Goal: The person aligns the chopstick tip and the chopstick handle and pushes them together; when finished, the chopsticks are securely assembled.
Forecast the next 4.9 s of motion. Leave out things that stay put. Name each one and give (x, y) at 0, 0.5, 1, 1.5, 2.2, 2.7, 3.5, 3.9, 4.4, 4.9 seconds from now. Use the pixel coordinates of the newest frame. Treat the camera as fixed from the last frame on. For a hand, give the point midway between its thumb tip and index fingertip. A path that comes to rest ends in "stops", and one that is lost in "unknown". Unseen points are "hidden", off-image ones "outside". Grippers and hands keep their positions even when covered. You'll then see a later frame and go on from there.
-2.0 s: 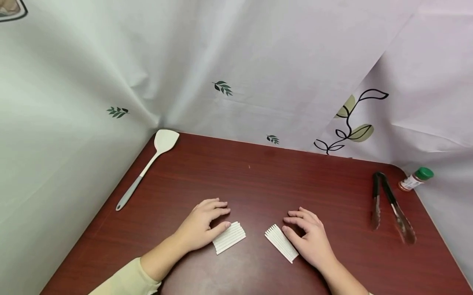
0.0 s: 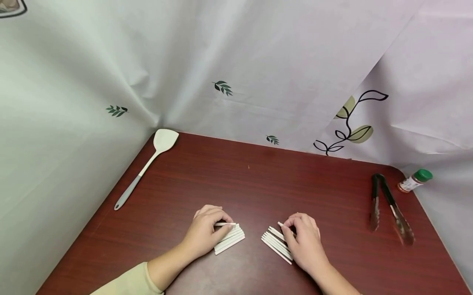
white chopstick handle: (225, 224) (227, 209) (238, 206) (244, 213) (242, 217) (242, 215) (245, 218) (245, 218) (245, 218) (248, 206)
white chopstick tip: (282, 226) (281, 206) (267, 209) (262, 215) (258, 219) (259, 216) (257, 218) (257, 218) (257, 218) (265, 207)
left hand: (228, 228) (232, 213) (244, 211) (247, 217) (248, 222) (247, 220) (248, 223) (249, 223) (249, 222) (241, 210)
right hand: (282, 231) (276, 208) (262, 212) (258, 217) (255, 221) (257, 220) (256, 222) (256, 222) (256, 222) (268, 209)

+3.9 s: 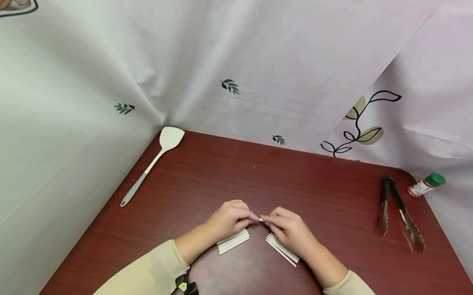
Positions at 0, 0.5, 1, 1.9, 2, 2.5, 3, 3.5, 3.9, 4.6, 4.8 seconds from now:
white chopstick handle: (250, 219) (250, 219) (253, 207) (238, 209) (237, 207) (231, 193) (225, 185) (223, 180) stops
white chopstick tip: (262, 220) (262, 220) (271, 209) (253, 189) (249, 186) (237, 174) (229, 166) (226, 161) stops
left hand: (254, 224) (254, 223) (246, 210) (236, 214) (236, 211) (228, 198) (223, 188) (222, 184) (221, 182) (223, 185) (229, 196)
right hand: (261, 223) (261, 223) (274, 210) (257, 185) (251, 181) (234, 171) (225, 162) (222, 158) (238, 148) (297, 171) (300, 183)

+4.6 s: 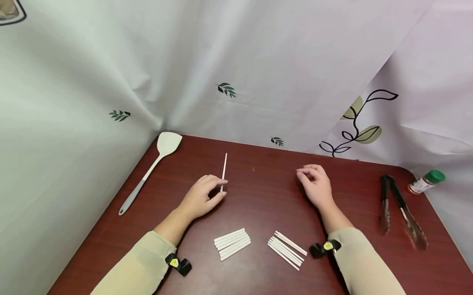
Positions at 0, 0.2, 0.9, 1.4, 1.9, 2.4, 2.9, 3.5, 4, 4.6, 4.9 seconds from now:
white chopstick handle: (229, 234) (229, 234) (229, 234) (229, 234) (229, 234) (230, 224) (245, 237) (254, 246) (254, 249) stops
white chopstick tip: (291, 243) (291, 243) (291, 243) (291, 243) (291, 243) (293, 235) (287, 242) (275, 254) stops
left hand: (223, 189) (228, 200) (236, 233) (238, 236) (238, 238) (236, 229) (247, 240) (253, 250) (254, 254) (252, 257) (253, 258)
right hand: (297, 172) (300, 185) (278, 233) (277, 243) (277, 243) (281, 235) (275, 241) (265, 254) (265, 255) stops

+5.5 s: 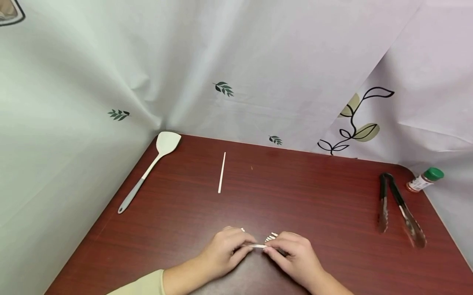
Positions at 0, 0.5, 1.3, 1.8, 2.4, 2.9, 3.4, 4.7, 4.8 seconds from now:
white chopstick handle: (253, 246) (258, 238) (262, 234) (254, 212) (252, 210) (245, 205) (236, 195) (228, 187) (228, 187)
white chopstick tip: (264, 247) (282, 233) (275, 195) (263, 183) (257, 184) (249, 180) (240, 172) (233, 166) (233, 166)
left hand: (253, 251) (251, 245) (261, 242) (254, 218) (251, 217) (243, 210) (234, 200) (225, 191) (225, 191)
right hand: (262, 253) (276, 232) (272, 194) (260, 180) (253, 183) (244, 177) (236, 170) (228, 163) (228, 163)

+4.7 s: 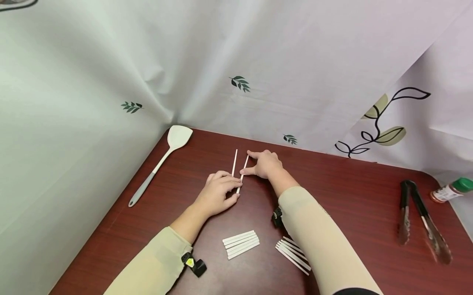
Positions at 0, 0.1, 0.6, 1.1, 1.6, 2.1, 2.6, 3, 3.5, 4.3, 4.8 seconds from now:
white chopstick handle: (238, 235) (238, 235) (238, 235) (238, 235) (238, 235) (238, 235) (238, 235) (238, 235) (244, 236) (249, 239) (266, 252)
white chopstick tip: (301, 248) (301, 248) (301, 248) (301, 248) (301, 248) (301, 248) (301, 248) (301, 248) (297, 250) (296, 242) (281, 257)
left hand: (236, 190) (236, 190) (237, 190) (238, 190) (240, 199) (245, 228) (247, 237) (248, 239) (246, 239) (251, 240) (261, 256)
right hand: (240, 162) (240, 161) (240, 160) (259, 164) (300, 185) (306, 212) (292, 241) (289, 244) (288, 251) (288, 242) (276, 259)

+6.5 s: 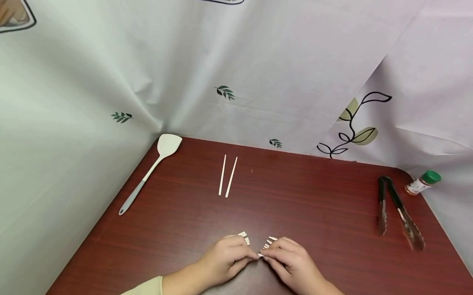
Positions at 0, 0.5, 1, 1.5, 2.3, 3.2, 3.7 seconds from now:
white chopstick handle: (256, 256) (256, 258) (261, 250) (267, 251) (258, 205) (248, 193) (249, 190)
white chopstick tip: (262, 256) (262, 259) (281, 243) (287, 220) (262, 175) (244, 169) (245, 168)
left hand: (254, 263) (254, 266) (254, 260) (260, 274) (257, 214) (248, 201) (248, 195)
right hand: (261, 260) (259, 264) (272, 249) (281, 218) (258, 174) (239, 169) (240, 166)

